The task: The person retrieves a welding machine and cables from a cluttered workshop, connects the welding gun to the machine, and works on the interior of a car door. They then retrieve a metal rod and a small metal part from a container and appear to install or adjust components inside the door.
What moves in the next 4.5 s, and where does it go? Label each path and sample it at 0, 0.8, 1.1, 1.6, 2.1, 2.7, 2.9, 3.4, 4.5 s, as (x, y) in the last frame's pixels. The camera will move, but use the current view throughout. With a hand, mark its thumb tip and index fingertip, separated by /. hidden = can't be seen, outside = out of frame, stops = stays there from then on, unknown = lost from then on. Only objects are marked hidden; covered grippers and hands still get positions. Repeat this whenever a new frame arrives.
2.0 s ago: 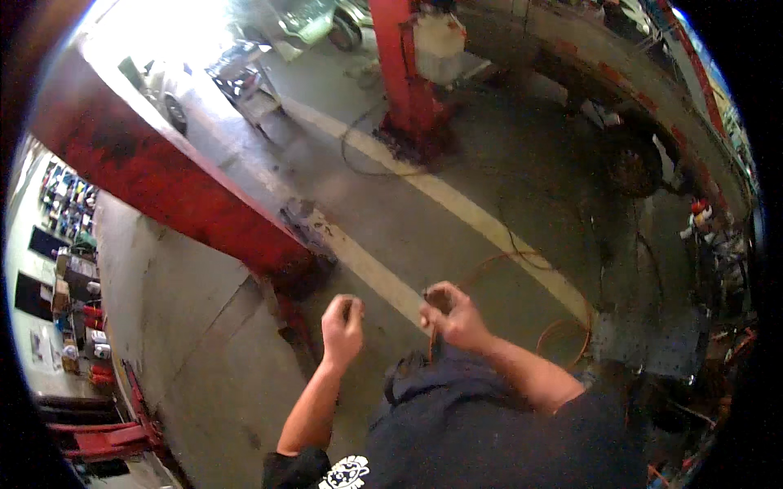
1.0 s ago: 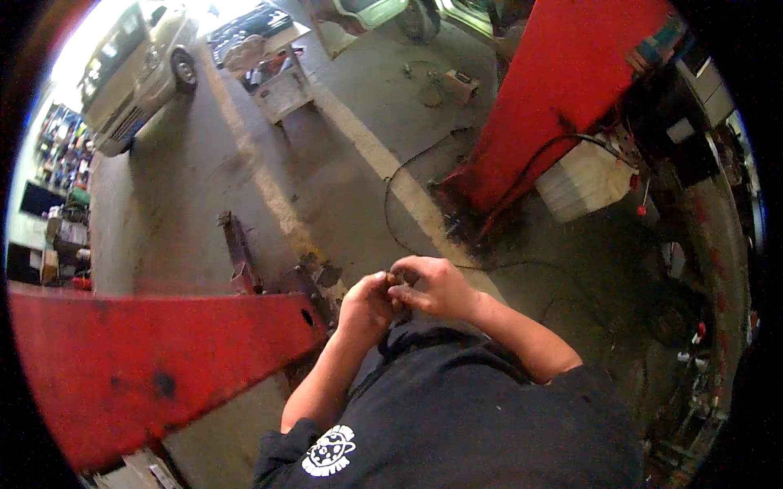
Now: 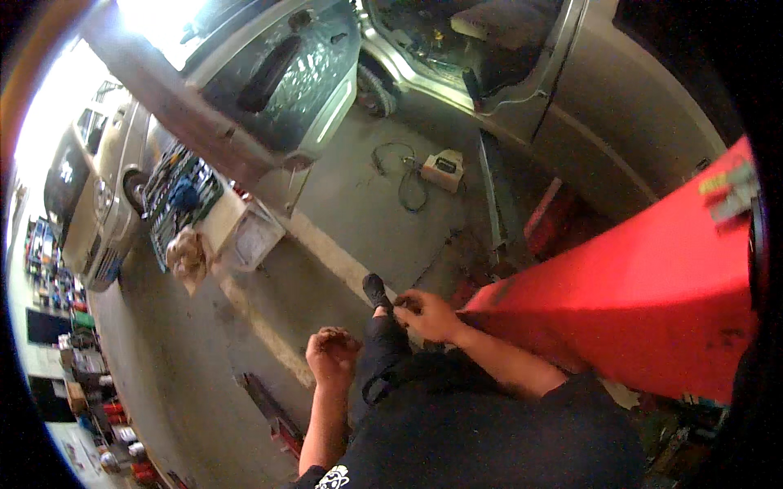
small dark metal part: (405, 303) (379, 126) (395, 87) (380, 49) (358, 47) stops
left hand: (325, 333)/(329, 334) (368, 118)/(371, 127) (366, 37)/(363, 38) (351, 49)/(350, 47) stops
right hand: (394, 312)/(395, 306) (375, 127)/(382, 124) (392, 86)/(391, 90) (380, 47)/(380, 53) (355, 45)/(356, 50) (354, 49)/(353, 54) (357, 47)/(355, 51) (357, 43)/(353, 43) (356, 46)/(356, 50)

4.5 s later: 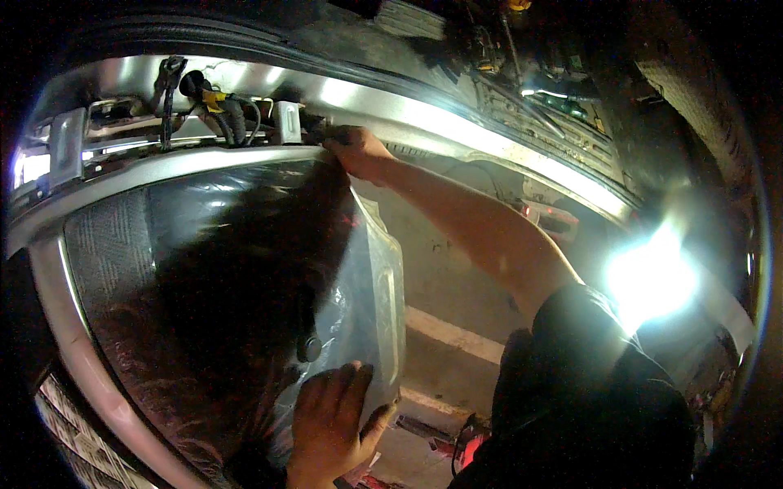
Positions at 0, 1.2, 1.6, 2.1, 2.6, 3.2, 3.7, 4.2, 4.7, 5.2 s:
small dark metal part: (328, 133) (453, 374) (493, 341) (495, 273) (496, 261) (484, 276) hidden hidden hidden hidden
metal welding ground clamp with cable: (489, 200) (489, 200) (489, 200) (489, 200) (469, 203) (548, 223) (453, 298) (485, 258) (452, 233) (477, 225)
left hand: (387, 410)/(365, 369) (452, 409)/(438, 392) (486, 329)/(487, 331) (491, 265)/(492, 266) (489, 256)/(491, 256) (486, 276)/(489, 271) (491, 248)/(490, 237) (485, 280)/(485, 282) (483, 261)/(479, 252) (491, 270)/(495, 265)
right hand: (328, 142)/(329, 137) (454, 385)/(457, 372) (496, 350)/(504, 329) (498, 234)/(503, 227) (472, 214)/(476, 210) (550, 266)/(550, 249) (475, 316)/(468, 301) (527, 229)/(529, 230) (496, 247)/(494, 250) (483, 236)/(486, 229)

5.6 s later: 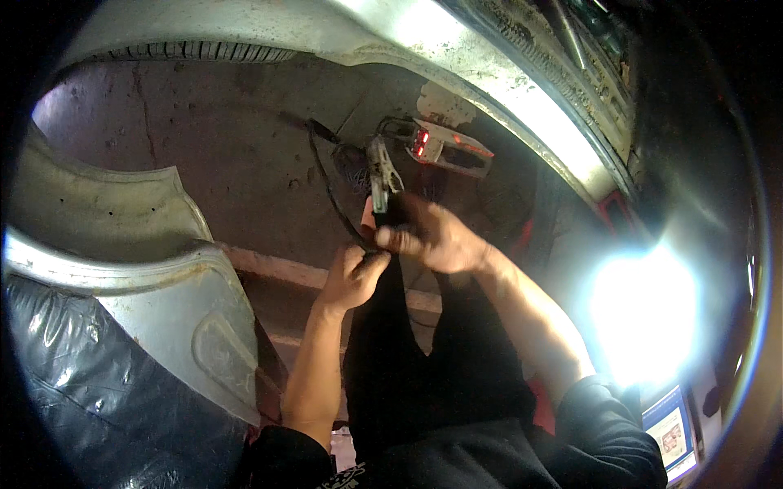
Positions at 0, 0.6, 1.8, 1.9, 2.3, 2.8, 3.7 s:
metal welding ground clamp with cable: (382, 181) (514, 321) (367, 268) (365, 268) (399, 203) (511, 367) (353, 439)
black welding electrode holder with cable: (323, 131) (331, 131) (351, 140) (349, 142) (337, 135) (322, 130) (309, 124)
left hand: (386, 258)/(384, 258) (327, 246)/(333, 245) (358, 278)/(354, 285) (353, 280)/(351, 285) (338, 271)/(341, 252) (268, 252)/(297, 249) (347, 145)/(365, 145)
right hand: (386, 232)/(388, 220) (482, 354)/(477, 344) (356, 299)/(349, 301) (355, 297)/(351, 299) (392, 219)/(377, 223) (512, 383)/(509, 372) (399, 465)/(390, 431)

